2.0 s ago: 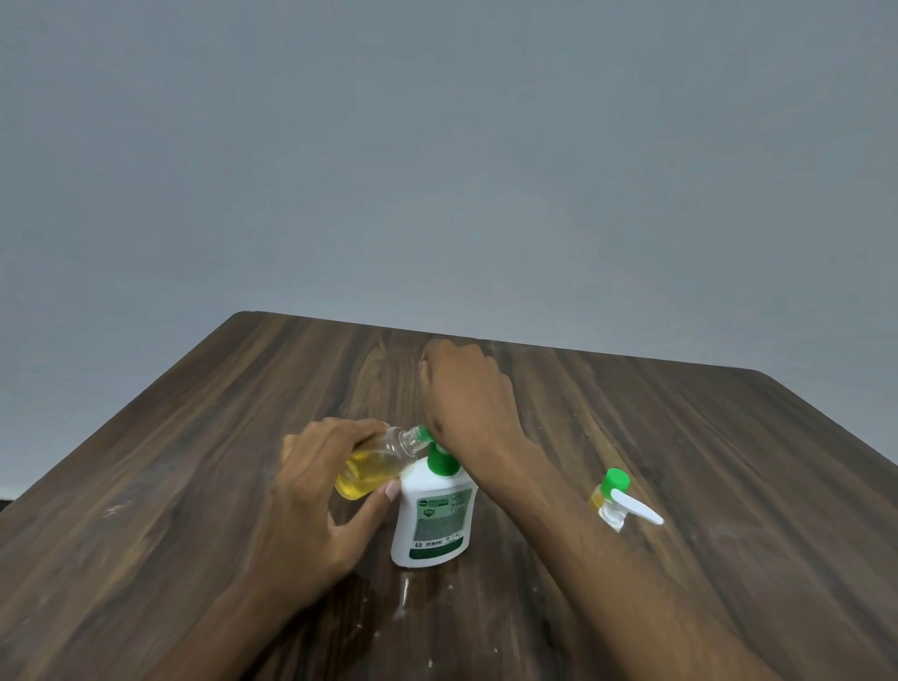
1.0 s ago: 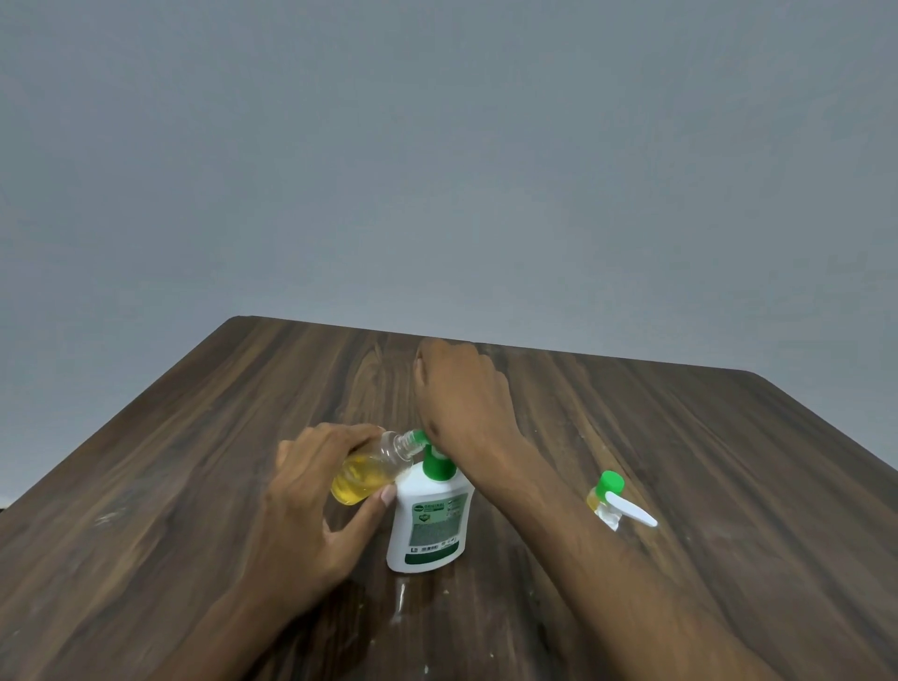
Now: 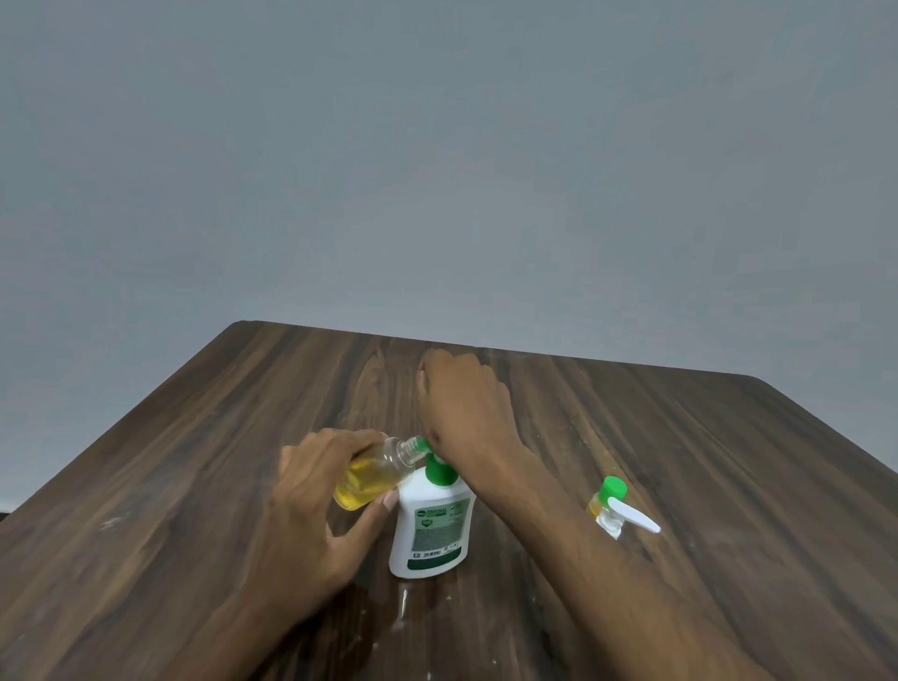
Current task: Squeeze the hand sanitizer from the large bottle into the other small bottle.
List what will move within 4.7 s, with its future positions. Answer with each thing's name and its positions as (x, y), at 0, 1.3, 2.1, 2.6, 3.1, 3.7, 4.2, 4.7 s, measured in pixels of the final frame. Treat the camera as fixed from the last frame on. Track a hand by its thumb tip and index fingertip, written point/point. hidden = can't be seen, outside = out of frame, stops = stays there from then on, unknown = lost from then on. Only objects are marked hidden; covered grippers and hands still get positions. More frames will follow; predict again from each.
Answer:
left hand: (393, 493)/(385, 449) (391, 493)/(383, 449) (392, 490)/(384, 449) (389, 486)/(386, 443) (388, 486)/(386, 438) (389, 487)/(367, 436) stops

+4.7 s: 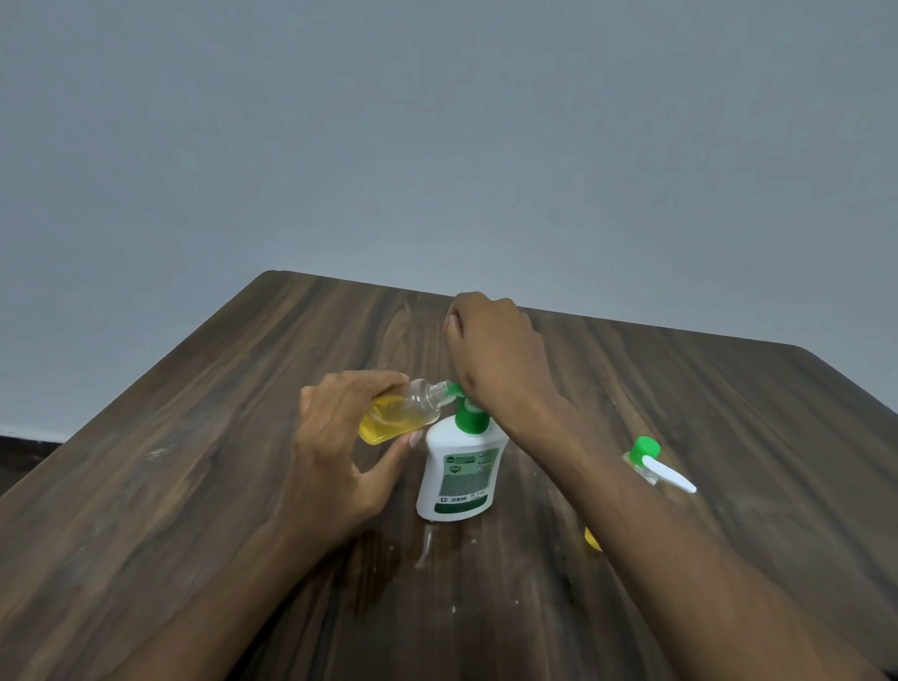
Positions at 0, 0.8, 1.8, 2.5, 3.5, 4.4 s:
right hand: (469, 316)/(462, 333) (462, 322)/(462, 335) (468, 331)/(467, 339) (468, 329)/(470, 335) (467, 342)/(471, 339) (466, 341)/(469, 341)

